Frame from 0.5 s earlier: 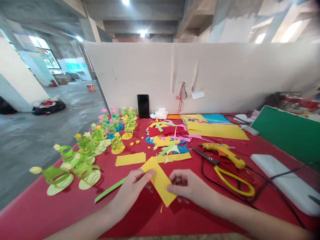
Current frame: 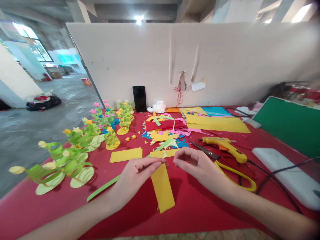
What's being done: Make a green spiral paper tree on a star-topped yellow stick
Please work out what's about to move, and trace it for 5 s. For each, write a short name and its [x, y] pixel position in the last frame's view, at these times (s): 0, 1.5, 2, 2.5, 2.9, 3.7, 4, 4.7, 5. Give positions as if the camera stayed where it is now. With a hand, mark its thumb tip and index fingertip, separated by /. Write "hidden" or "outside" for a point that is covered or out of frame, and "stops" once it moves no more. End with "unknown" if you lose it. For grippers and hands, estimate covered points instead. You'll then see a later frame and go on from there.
yellow paper strip (rolls into a thin stick): [162, 187] hidden [168, 136] [175, 142] [181, 148] [186, 155] [186, 165] [186, 166] [195, 175]
left hand: [163, 165]/[167, 162] [180, 145]/[178, 142] unknown

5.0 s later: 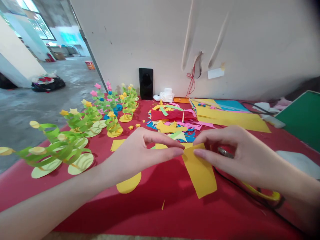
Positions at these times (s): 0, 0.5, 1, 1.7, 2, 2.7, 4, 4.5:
yellow paper strip (rolls into a thin stick): [199, 171] [196, 172] [193, 181] [188, 194] [191, 190] [196, 158] [203, 180] [195, 184]
left hand: [182, 151]/[185, 150] [183, 157]/[187, 157] [185, 164]/[182, 164] [188, 174]/[181, 172] [189, 171]/[183, 171] [180, 147]/[180, 148] [185, 160]/[186, 161] [188, 169]/[180, 171]
right hand: [194, 151]/[195, 158] [193, 153]/[193, 160] [194, 159]/[189, 164] [189, 166]/[188, 172] [190, 164]/[189, 170] [187, 156]/[206, 162] [186, 154]/[187, 158] [188, 156]/[186, 163]

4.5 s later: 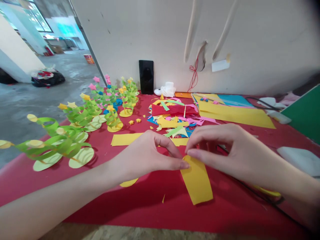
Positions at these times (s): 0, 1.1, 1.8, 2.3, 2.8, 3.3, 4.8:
yellow paper strip (rolls into a thin stick): [197, 179] [191, 171] [187, 180] [180, 178] [184, 186] [180, 191] [181, 197]
left hand: [189, 164]/[182, 166] [186, 157]/[183, 160] [188, 155]/[189, 161] [185, 163]/[181, 165] [189, 164]/[188, 174] [188, 167]/[187, 167] [189, 167]/[191, 173]
right hand: [190, 151]/[188, 158] [191, 152]/[189, 150] [188, 150]/[187, 154] [188, 154]/[185, 159] [190, 154]/[185, 160] [189, 156]/[188, 162] [190, 153]/[188, 158]

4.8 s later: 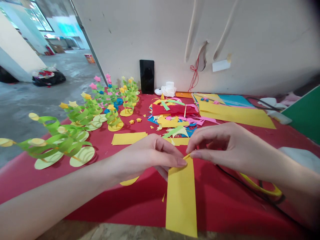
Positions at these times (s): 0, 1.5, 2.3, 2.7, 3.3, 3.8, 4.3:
yellow paper strip (rolls into a thin stick): [182, 195] [192, 199] [185, 199] [196, 200] [190, 191] [192, 186] [185, 174]
left hand: [189, 166]/[191, 172] [189, 166]/[190, 176] [191, 181]/[182, 169] [197, 174]/[201, 174] [195, 174]/[192, 168] [192, 171]/[200, 174] [193, 171]/[193, 159]
right hand: [190, 153]/[188, 157] [193, 152]/[190, 153] [192, 161]/[194, 163] [196, 159]/[197, 162] [195, 160]/[192, 158] [198, 155]/[196, 156] [194, 154]/[194, 156]

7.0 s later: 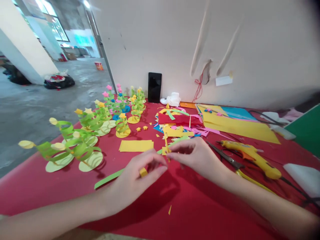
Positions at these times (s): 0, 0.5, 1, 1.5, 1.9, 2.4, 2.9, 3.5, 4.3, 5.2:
yellow paper strip (rolls into a thin stick): [166, 147] [132, 127] [132, 129] [96, 135] [92, 136] [98, 153] [94, 156] [129, 141] [182, 177] [191, 170]
left hand: [167, 169]/[166, 170] [169, 225]/[169, 220] [169, 226]/[167, 220] [169, 232]/[167, 223] [168, 229]/[169, 224] [170, 234]/[166, 224] [169, 236]/[167, 225] outside/[159, 234] [177, 174]/[177, 181] [175, 161]/[172, 173]
right hand: [166, 155]/[166, 157] [130, 131]/[132, 133] [128, 135]/[131, 136] [94, 143]/[98, 143] [91, 143]/[96, 142] [102, 161]/[101, 165] [98, 165]/[97, 169] [133, 159]/[132, 163] [197, 183]/[194, 188] [212, 175]/[206, 187]

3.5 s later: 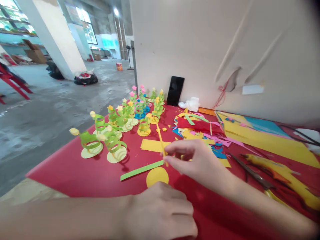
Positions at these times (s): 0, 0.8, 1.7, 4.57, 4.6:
yellow paper strip (rolls into a thin stick): [161, 141] [223, 186] [235, 180] [236, 186] [232, 185]
left hand: outside/[189, 239] [222, 182]/[225, 189] [220, 169]/[214, 180] unknown
right hand: [164, 158]/[164, 162] [235, 196]/[232, 200] [258, 191]/[253, 202] [260, 195]/[254, 212] [262, 194]/[253, 211]

